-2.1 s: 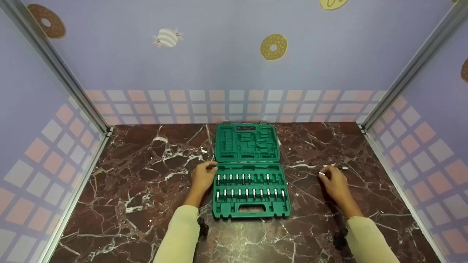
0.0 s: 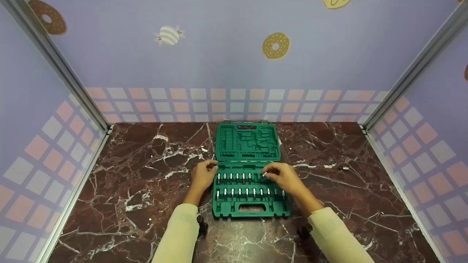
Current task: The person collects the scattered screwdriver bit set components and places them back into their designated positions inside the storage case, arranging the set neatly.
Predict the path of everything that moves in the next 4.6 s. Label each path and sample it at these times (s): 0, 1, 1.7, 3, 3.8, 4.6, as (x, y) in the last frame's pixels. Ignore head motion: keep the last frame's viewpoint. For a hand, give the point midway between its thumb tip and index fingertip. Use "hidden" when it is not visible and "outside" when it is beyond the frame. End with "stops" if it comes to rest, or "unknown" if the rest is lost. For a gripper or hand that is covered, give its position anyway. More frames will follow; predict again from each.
right hand: (261, 170) (252, 172) (252, 170) (261, 168) (297, 171) (332, 168)

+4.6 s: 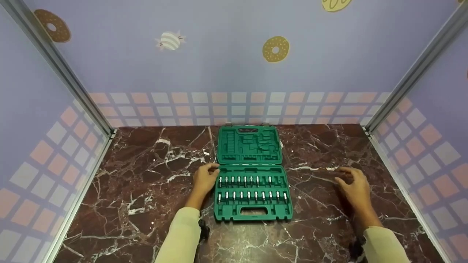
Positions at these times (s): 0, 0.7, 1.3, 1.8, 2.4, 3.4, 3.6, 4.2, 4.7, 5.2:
silver screwdriver bit socket: (347, 170) (347, 170) (348, 171) (347, 173) (346, 175) (324, 175) (318, 174) (297, 174) (278, 177) (267, 180)
right hand: (334, 170) (344, 167) (343, 168) (343, 170) (341, 170) (319, 171) (313, 170) (293, 171) (274, 174) (264, 177)

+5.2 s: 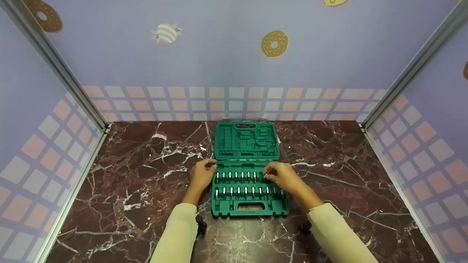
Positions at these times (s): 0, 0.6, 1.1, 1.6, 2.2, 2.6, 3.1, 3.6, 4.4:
left hand: (214, 160) (215, 160) (214, 160) (215, 160) (214, 160) (214, 160) (214, 145) (210, 143) (214, 147)
right hand: (262, 172) (258, 172) (257, 169) (258, 168) (258, 167) (261, 165) (275, 151) (276, 146) (276, 146)

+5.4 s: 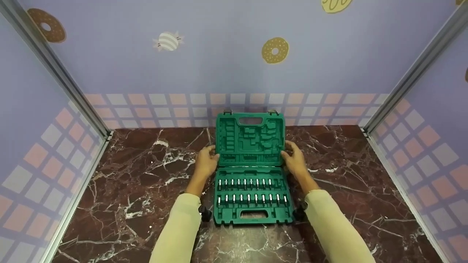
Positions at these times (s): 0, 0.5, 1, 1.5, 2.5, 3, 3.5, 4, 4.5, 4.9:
left hand: (215, 147) (215, 140) (215, 137) (215, 141) (213, 145) (213, 154) (214, 157) (215, 161) (218, 167) (219, 170)
right hand: (280, 143) (284, 136) (287, 136) (288, 138) (290, 145) (293, 153) (294, 157) (291, 164) (287, 169) (285, 176)

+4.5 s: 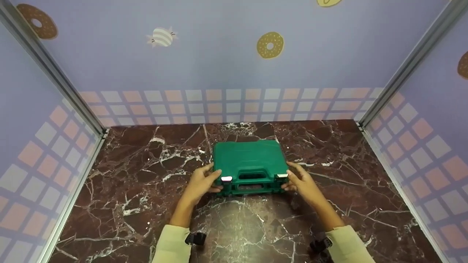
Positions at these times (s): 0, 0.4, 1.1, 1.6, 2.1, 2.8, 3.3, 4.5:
left hand: (215, 163) (216, 165) (218, 176) stops
right hand: (284, 164) (281, 171) (280, 178) (280, 181) (279, 179) (274, 179) (274, 180) unknown

